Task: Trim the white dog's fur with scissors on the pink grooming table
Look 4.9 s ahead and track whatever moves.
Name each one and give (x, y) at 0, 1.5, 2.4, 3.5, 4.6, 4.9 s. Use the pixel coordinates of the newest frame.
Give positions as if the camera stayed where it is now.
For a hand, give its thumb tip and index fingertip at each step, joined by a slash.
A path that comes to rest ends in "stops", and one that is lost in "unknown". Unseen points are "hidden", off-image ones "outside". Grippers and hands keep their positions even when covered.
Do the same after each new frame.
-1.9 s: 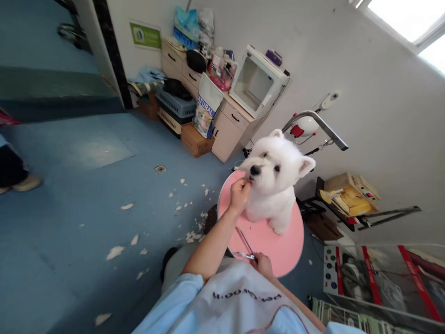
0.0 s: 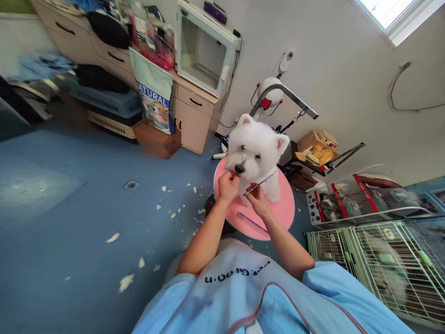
metal grooming scissors: (257, 185) (268, 175) (271, 174) (273, 179) (282, 172) (286, 171)
right hand: (245, 192)/(250, 186) (258, 182)/(262, 179) (262, 182)/(266, 175) (261, 189)/(266, 179) (272, 184)/(274, 173) (278, 185)/(278, 175)

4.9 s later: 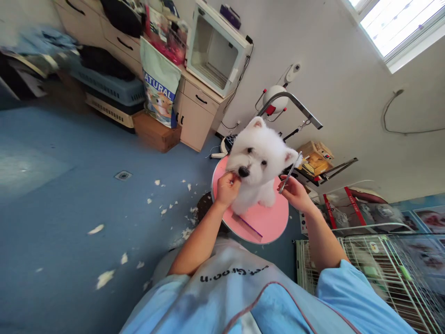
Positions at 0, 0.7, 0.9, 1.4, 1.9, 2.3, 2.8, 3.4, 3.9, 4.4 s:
metal grooming scissors: (288, 176) (293, 180) (294, 180) (287, 192) (282, 195) (282, 191) (271, 201) (238, 224) (246, 231) (259, 242)
purple grooming comb: (247, 225) (247, 225) (247, 225) (247, 225) (247, 225) (247, 225) (247, 225) (247, 225) (250, 221) (276, 221)
fluffy white dog: (257, 166) (258, 166) (258, 166) (260, 167) (259, 166) (257, 166) (259, 165) (260, 166) (263, 166) (275, 168)
left hand: (240, 177)/(238, 184) (239, 177)/(237, 185) (239, 177)/(238, 184) (241, 178)/(239, 186) (240, 178)/(238, 186) (237, 177)/(235, 185) (239, 176)/(237, 185) (243, 177)/(239, 185) (245, 176)/(241, 185) (260, 182)/(253, 191)
right hand: (279, 189)/(279, 179) (284, 194)/(284, 184) (286, 195)/(285, 184) (273, 200)/(279, 194) (279, 213)/(271, 199) (279, 207)/(270, 193) (262, 209)/(265, 204) (241, 228)/(243, 226) (248, 232)/(252, 233) (252, 230)/(250, 229)

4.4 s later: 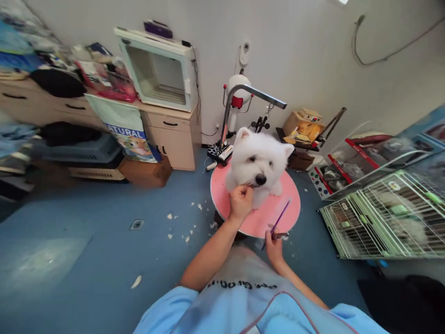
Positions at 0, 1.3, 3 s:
metal grooming scissors: (277, 237) (258, 210) (250, 244)
purple grooming comb: (280, 218) (255, 169) hidden
fluffy white dog: (258, 167) (251, 160) (268, 171)
left hand: (249, 188)/(247, 198) (240, 176)/(239, 186) (264, 185)/(264, 192)
right hand: (266, 229)/(265, 227) (263, 193)/(261, 185) (254, 237)/(251, 229)

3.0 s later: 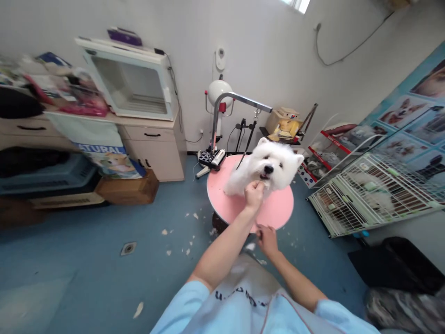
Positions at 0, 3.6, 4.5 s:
metal grooming scissors: (256, 239) (316, 233) (313, 192)
purple grooming comb: hidden (295, 229) (300, 196)
fluffy white dog: (263, 169) (258, 182) (258, 182)
right hand: (258, 232)/(254, 225) (310, 235)/(311, 240) (311, 197)/(313, 199)

